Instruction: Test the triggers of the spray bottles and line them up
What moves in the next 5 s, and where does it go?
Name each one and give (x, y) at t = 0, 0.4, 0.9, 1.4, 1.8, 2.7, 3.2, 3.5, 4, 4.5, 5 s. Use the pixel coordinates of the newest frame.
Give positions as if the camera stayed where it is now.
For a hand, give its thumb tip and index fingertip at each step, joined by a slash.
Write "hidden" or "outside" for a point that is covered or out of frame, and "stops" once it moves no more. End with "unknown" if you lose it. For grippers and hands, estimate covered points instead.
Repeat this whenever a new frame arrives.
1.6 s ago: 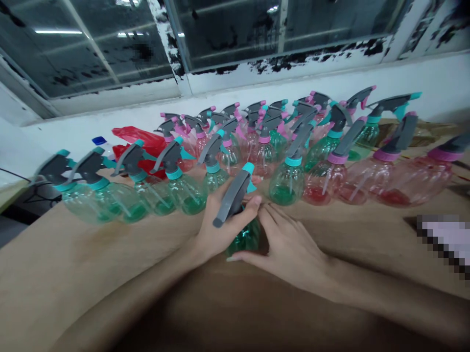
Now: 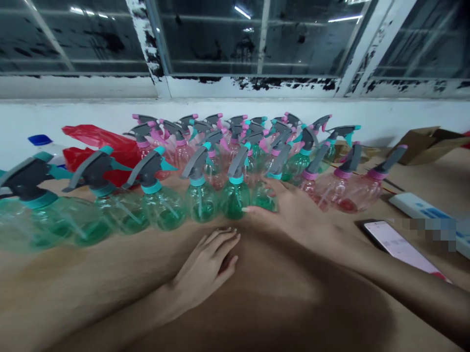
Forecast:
green spray bottle with grey and teal trigger: (272, 179) (272, 179) (273, 181) (272, 233) (258, 258) (236, 237) (234, 237) (235, 233) stops
left hand: (234, 256)/(242, 238) (251, 237)/(258, 222) (256, 234)/(261, 225) (288, 228)/(270, 193) (270, 244)/(278, 215) (242, 225)/(259, 210) (241, 223)/(255, 212) (242, 222)/(255, 205) (244, 222)/(258, 204) (241, 223)/(257, 205) (242, 222)/(255, 206)
right hand: (250, 207)/(259, 181) (279, 192)/(284, 176) (264, 196)/(276, 180) (261, 262)/(269, 230) (244, 303)/(250, 247) unknown

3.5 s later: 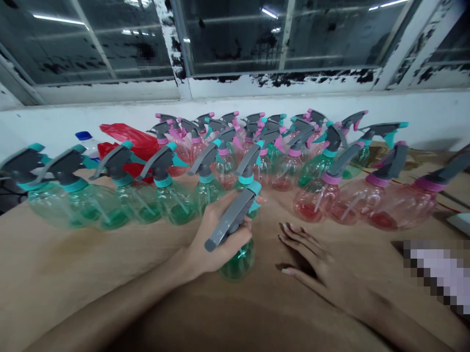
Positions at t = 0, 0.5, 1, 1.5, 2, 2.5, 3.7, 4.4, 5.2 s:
left hand: (246, 224)/(262, 207) (248, 225)/(265, 207) (245, 225)/(264, 207) (245, 224)/(262, 209) (242, 224)/(255, 220) (247, 223)/(261, 205) (247, 221)/(260, 203) (241, 228)/(249, 229) (248, 224)/(262, 205)

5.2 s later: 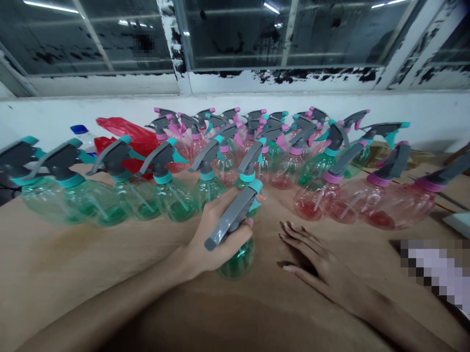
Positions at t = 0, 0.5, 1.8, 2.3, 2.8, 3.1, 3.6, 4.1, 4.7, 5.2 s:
left hand: (250, 221)/(265, 203) (250, 221)/(265, 204) (244, 227)/(257, 222) (250, 221)/(264, 203) (250, 221)/(266, 202) (251, 222)/(266, 201) (247, 223)/(261, 211) (244, 226)/(257, 219) (249, 218)/(265, 201) (250, 219)/(264, 200)

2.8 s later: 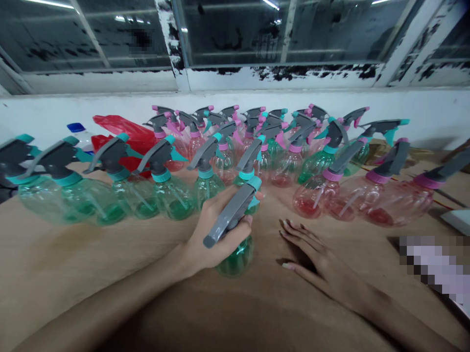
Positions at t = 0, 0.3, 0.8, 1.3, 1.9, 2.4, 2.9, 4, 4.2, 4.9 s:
green spray bottle with grey and teal trigger: (234, 232) (234, 231) (233, 232) (232, 234) (234, 232) (234, 232) (240, 232) (294, 201) (289, 196) (285, 180)
left hand: (249, 219)/(265, 200) (249, 220)/(265, 199) (245, 220)/(260, 209) (242, 223)/(256, 217) (248, 216)/(263, 199) (249, 217)/(263, 198) (255, 217)/(264, 210) (292, 226)/(282, 185) (259, 248)/(265, 221) (249, 265)/(262, 251)
right hand: (290, 264)/(282, 231) (290, 263)/(282, 231) (290, 263)/(282, 231) (290, 264)/(282, 231) (290, 264)/(282, 231) (289, 264)/(281, 231) (289, 267)/(283, 227) (286, 225)/(295, 203) (281, 218)/(296, 194) (275, 199)/(297, 172)

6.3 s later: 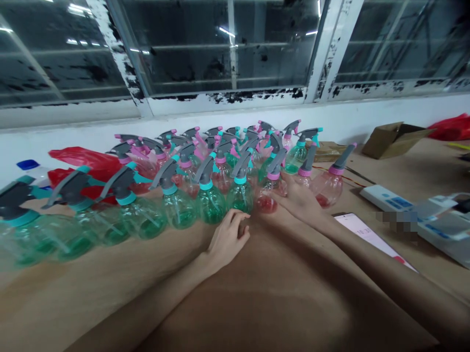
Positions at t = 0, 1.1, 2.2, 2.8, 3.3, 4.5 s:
pink spray bottle with grey and pink trigger: (271, 183) (269, 217) (195, 248) stops
left hand: (244, 229)/(251, 221) (248, 231)/(246, 216) (202, 233)/(207, 229) (201, 236)/(209, 227) (203, 232)/(216, 217) (207, 231)/(214, 222)
right hand: (268, 191)/(277, 171) (266, 237)/(270, 215) (229, 284)/(223, 239) (246, 254)/(236, 240) (249, 248)/(244, 240) (253, 244)/(248, 227)

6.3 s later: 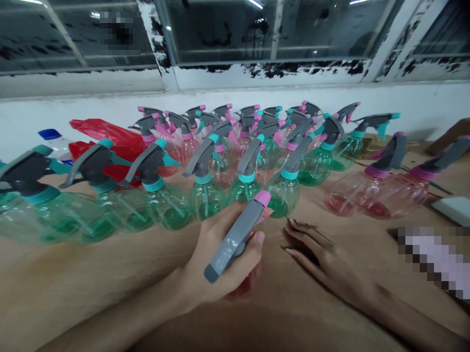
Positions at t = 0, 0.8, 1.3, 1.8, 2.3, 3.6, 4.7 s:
pink spray bottle with grey and pink trigger: (239, 254) (237, 256) (236, 257) (237, 247) (238, 246) (235, 250) (236, 244)
left hand: (257, 235)/(253, 249) (246, 247)/(268, 232) (247, 244)/(263, 238) (248, 235)/(263, 222) (248, 237)/(263, 227) (247, 237)/(261, 236) (249, 231)/(254, 238)

